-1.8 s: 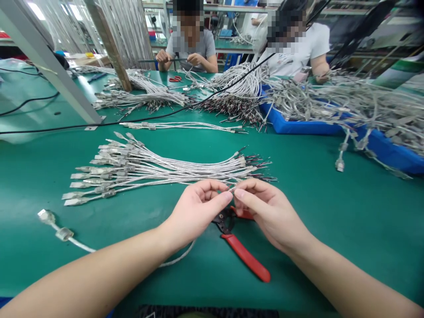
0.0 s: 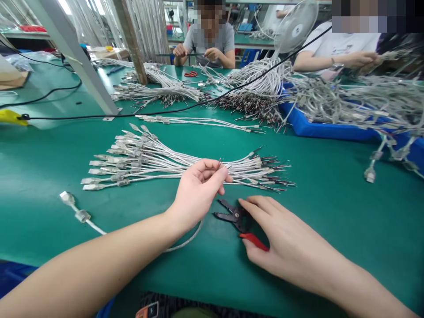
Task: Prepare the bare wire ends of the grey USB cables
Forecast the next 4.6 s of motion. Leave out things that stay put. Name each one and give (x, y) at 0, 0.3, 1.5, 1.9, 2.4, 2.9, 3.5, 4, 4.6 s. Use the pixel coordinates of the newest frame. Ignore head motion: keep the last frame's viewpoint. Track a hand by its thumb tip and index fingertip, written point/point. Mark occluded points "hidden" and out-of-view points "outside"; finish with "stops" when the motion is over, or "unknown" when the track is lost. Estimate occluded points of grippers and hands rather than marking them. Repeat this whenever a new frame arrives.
red-handled wire stripper: (248, 230) (257, 202) (292, 190) (307, 197) (265, 198) (254, 203) stops
grey USB cable: (166, 251) (167, 252) (176, 245) hidden hidden hidden hidden hidden hidden
left hand: (230, 167)/(223, 171) (230, 166)/(219, 169) (237, 174)/(231, 175) (257, 203)/(256, 205) (236, 174)/(234, 175) stops
right hand: (248, 234)/(234, 203) (252, 210)/(239, 192) (254, 195)/(252, 197) (259, 196)/(258, 199) (251, 203)/(240, 201) (241, 205)/(238, 214) (237, 204)/(240, 217) (236, 203)/(239, 215) (235, 203)/(245, 217)

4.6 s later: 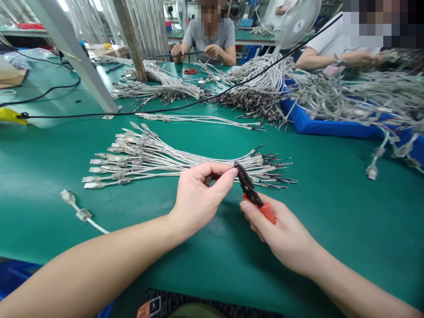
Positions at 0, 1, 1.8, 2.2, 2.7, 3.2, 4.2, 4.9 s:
red-handled wire stripper: (255, 200) (255, 199) (257, 198) (256, 199) (255, 199) (256, 199) (293, 185) (303, 189)
grey USB cable: hidden hidden hidden hidden hidden hidden (160, 250) (181, 250)
left hand: (237, 169)/(237, 172) (237, 170)/(238, 174) (237, 167)/(238, 174) (237, 168)/(238, 175) (238, 166)/(239, 175) (241, 170)/(239, 172) (249, 172)/(240, 182) (261, 192)/(255, 201)
right hand: (239, 200)/(248, 215) (239, 200)/(241, 210) (241, 200)/(247, 215) (240, 201)/(245, 214) (239, 199)/(246, 213) (240, 198)/(249, 215) (264, 186)/(261, 190) (264, 189)/(261, 192)

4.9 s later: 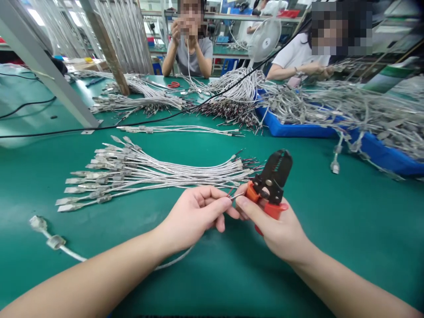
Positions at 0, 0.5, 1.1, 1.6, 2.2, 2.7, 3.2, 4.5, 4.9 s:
red-handled wire stripper: (269, 192) (265, 192) (250, 196) (243, 199) (260, 190) (269, 189) (284, 202) (264, 201) (261, 201)
grey USB cable: (160, 268) (164, 269) (149, 276) (144, 272) (151, 269) (166, 266) hidden hidden hidden
left hand: (235, 198)/(231, 207) (235, 202)/(241, 214) (221, 179)/(217, 188) (211, 173)/(214, 175) (222, 183)/(217, 188) (237, 201)/(231, 204) (235, 204)/(231, 206) (231, 206)/(231, 209) (231, 210)/(232, 211)
right hand: (238, 195)/(236, 198) (233, 198)/(235, 204) (233, 201)/(226, 202) (225, 206)/(221, 208) (234, 200)/(232, 198) (237, 194)/(238, 202) (243, 203)/(241, 199) (237, 205)/(239, 211) (237, 206)/(238, 210)

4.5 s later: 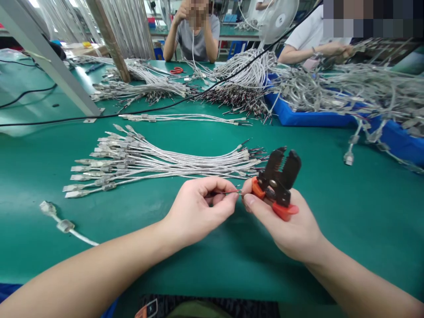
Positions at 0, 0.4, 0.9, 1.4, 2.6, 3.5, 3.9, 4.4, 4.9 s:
red-handled wire stripper: (275, 190) (271, 191) (270, 191) (272, 188) (280, 186) (271, 181) (282, 186) (273, 183) (251, 188)
left hand: (238, 195)/(238, 198) (238, 199)/(238, 200) (238, 199)/(238, 202) (238, 198)/(240, 200) (241, 187)/(238, 193) (217, 158)/(225, 170) (247, 194)/(243, 212) (234, 179)/(229, 186) (228, 171)/(224, 176)
right hand: (245, 194)/(247, 201) (244, 195)/(245, 199) (242, 197)/(245, 201) (243, 195)/(246, 201) (244, 191)/(245, 197) (240, 188)/(239, 185) (247, 188)/(244, 192) (243, 189)/(238, 187) (224, 196)/(228, 203)

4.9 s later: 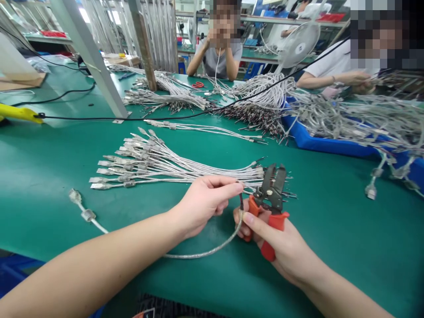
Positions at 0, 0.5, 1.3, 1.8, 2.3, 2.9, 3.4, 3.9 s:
red-handled wire stripper: (269, 206) (266, 206) (262, 208) (276, 200) (249, 209) (233, 218) (261, 198) (241, 202)
grey USB cable: (170, 256) (170, 258) (169, 259) (166, 231) (20, 167) (168, 117) (207, 140) (207, 140)
left hand: (249, 186)/(243, 190) (250, 188)/(242, 188) (250, 189)/(239, 192) (252, 192)/(246, 198) (93, 37)/(88, 49) (214, 86)/(204, 86) (266, 124)/(261, 117) (194, 146)/(193, 141)
right hand: (242, 210)/(244, 217) (240, 212)/(241, 219) (239, 213)/(241, 222) (253, 198)/(249, 202) (243, 218)/(242, 208) (240, 226)/(229, 210) (252, 198)/(246, 194) (237, 206)/(233, 196)

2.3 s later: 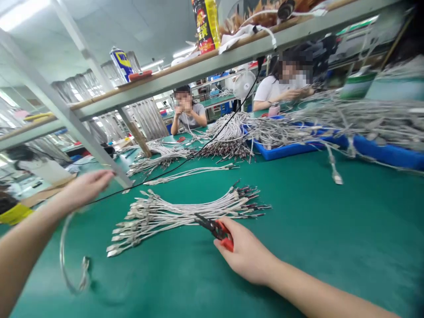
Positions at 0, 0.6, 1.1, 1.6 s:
red-handled wire stripper: (221, 233) (216, 246) (227, 220) (221, 229)
grey USB cable: (62, 253) (161, 175) (198, 180) (198, 180)
left hand: (106, 166)/(103, 169) (180, 150)/(175, 151) (227, 157)/(224, 153) (180, 193)/(179, 188)
right hand: (218, 242)/(215, 234) (223, 252)/(211, 240) (218, 223)/(216, 220) (216, 234)/(216, 226)

